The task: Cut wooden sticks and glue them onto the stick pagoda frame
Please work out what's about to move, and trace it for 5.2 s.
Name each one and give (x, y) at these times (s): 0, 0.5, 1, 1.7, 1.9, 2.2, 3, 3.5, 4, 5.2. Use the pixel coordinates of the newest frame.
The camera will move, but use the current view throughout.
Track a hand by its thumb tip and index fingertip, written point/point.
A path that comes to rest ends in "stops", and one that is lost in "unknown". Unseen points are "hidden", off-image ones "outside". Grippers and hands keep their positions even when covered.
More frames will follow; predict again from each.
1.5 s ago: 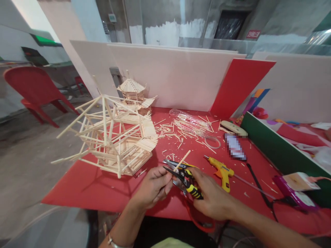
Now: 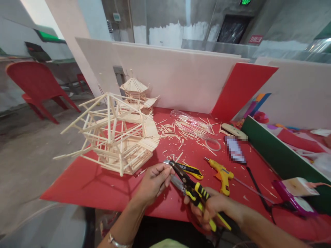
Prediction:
black and yellow pliers: (193, 190) (191, 163) (170, 143) (173, 145) stops
scissors with red and yellow handles: (187, 193) (187, 193) (187, 193) (190, 195) (192, 202) (183, 199) (183, 196) (185, 194) (184, 194) (185, 188)
thin wooden stick: (169, 172) (162, 168) (159, 175) (153, 186) (155, 187) (147, 188) (152, 184) (152, 185) (154, 183) (160, 180)
left hand: (172, 168)/(173, 175) (164, 164)/(165, 168) (161, 174)/(162, 179) (155, 181)/(156, 179) (157, 184)/(158, 182) (154, 187)/(157, 186) (159, 186)/(161, 189) (158, 185)/(162, 187) (159, 184)/(161, 191) (159, 181)/(159, 178)
right hand: (207, 216)/(188, 201) (189, 173)/(185, 173) (171, 151)/(174, 143) (199, 205)/(192, 181) (187, 214)/(186, 183) (174, 210)/(173, 183) (172, 210)/(172, 183) (174, 211)/(174, 183) (175, 209)/(175, 185) (188, 197)/(185, 180)

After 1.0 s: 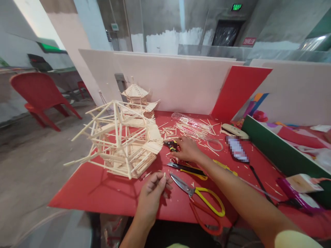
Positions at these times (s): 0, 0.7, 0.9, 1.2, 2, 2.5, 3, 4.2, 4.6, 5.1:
scissors with red and yellow handles: (194, 194) (196, 196) (199, 201) (190, 199) (190, 197) (191, 195) (191, 195) (190, 190) stops
thin wooden stick: (164, 177) (160, 188) (162, 189) (154, 191) (158, 187) (159, 187) (160, 185) (166, 182) (166, 182) (154, 158)
left hand: (167, 176)/(167, 181) (162, 183)/(162, 182) (164, 185)/(164, 184) (161, 189)/(164, 188) (166, 188)/(167, 191) (164, 187)/(168, 189) (165, 186)/(168, 193) (165, 182)/(165, 181) (166, 180)/(165, 190) (147, 156)/(149, 162)
right hand: (174, 154)/(177, 146) (205, 206)/(197, 182) (194, 215)/(191, 184) (181, 211)/(178, 184) (179, 212)/(178, 184) (182, 213)/(179, 185) (182, 210)/(180, 187) (194, 198)/(189, 182) (173, 187)/(167, 181) (160, 161)/(157, 157)

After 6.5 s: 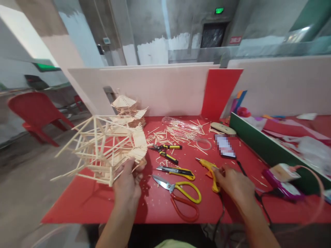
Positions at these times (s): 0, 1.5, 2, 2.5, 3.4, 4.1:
yellow hot glue gun: (211, 169) (149, 141) (148, 140) (147, 141) (144, 143) (146, 140)
thin wooden stick: (136, 167) (132, 164) (134, 163) (134, 164) (131, 161) (131, 161)
left hand: (136, 159)/(132, 162) (134, 165)/(130, 165) (135, 164)/(131, 166) (135, 169)/(132, 167) (135, 162)/(131, 164) (135, 161)/(131, 163)
right hand: (214, 169)/(219, 174) (158, 152)/(157, 149) (153, 150)/(154, 146) (154, 148)/(154, 144) (150, 149)/(150, 145) (151, 146)/(152, 143)

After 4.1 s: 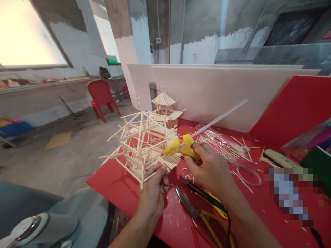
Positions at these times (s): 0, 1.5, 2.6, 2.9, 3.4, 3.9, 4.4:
yellow hot glue gun: (183, 147) (183, 148) (179, 148) (180, 149) (177, 150) (165, 154) (161, 156)
thin wooden stick: (163, 163) (164, 163) (163, 168) (162, 170) (152, 172) (146, 180) (145, 180)
left hand: (168, 166)/(162, 165) (169, 165)/(164, 165) (168, 174)/(164, 171) (165, 175)/(162, 173) (154, 177)/(152, 176) (147, 182)/(148, 183) (146, 180)/(148, 181)
right hand: (189, 156)/(190, 152) (189, 157)/(189, 153) (184, 157)/(188, 151) (185, 158)/(189, 153) (180, 159)/(185, 153) (168, 163)/(173, 156) (166, 163)/(168, 157)

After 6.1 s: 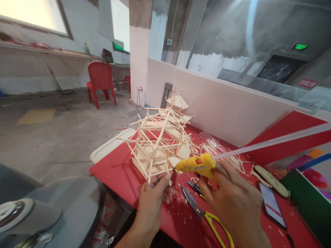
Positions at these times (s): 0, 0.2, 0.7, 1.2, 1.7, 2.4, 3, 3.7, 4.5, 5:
yellow hot glue gun: (200, 165) (197, 164) (209, 165) (198, 164) (195, 165) (205, 165) (217, 164) (208, 163) (204, 167) (205, 170)
thin wooden stick: (169, 174) (169, 174) (172, 173) (170, 174) (169, 175) (172, 173) (173, 168) (171, 166) (173, 170) (173, 170)
left hand: (171, 175)/(170, 179) (172, 175)/(169, 178) (175, 172)/(173, 180) (174, 174)/(172, 181) (172, 175)/(170, 179) (175, 172)/(173, 179) (176, 166)/(173, 176) (172, 162)/(167, 165) stops
right hand: (207, 172)/(207, 168) (207, 173)/(206, 169) (209, 174)/(218, 172) (206, 171)/(205, 165) (207, 173)/(206, 165) (204, 172)/(214, 170) (215, 173)/(220, 168) (208, 172)/(210, 169) (205, 175)/(209, 168) (206, 179)/(210, 172)

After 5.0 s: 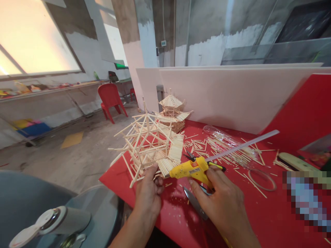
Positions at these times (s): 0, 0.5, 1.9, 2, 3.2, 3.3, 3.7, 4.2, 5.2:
yellow hot glue gun: (193, 169) (193, 169) (192, 169) (192, 169) (194, 169) (194, 170) (204, 166) (233, 179) (272, 202)
left hand: (159, 164)/(155, 167) (159, 164)/(156, 168) (160, 164)/(155, 167) (161, 164)/(155, 167) (160, 163)/(155, 167) (160, 163)/(155, 167) (157, 168)/(158, 171) (176, 202)/(173, 199) (201, 193)/(197, 195)
right hand: (193, 179)/(200, 171) (194, 179)/(200, 170) (193, 179)/(199, 171) (193, 179)/(199, 172) (195, 179)/(202, 171) (195, 180)/(202, 171) (200, 177)/(209, 174) (231, 196)/(235, 188) (229, 173)/(227, 171)

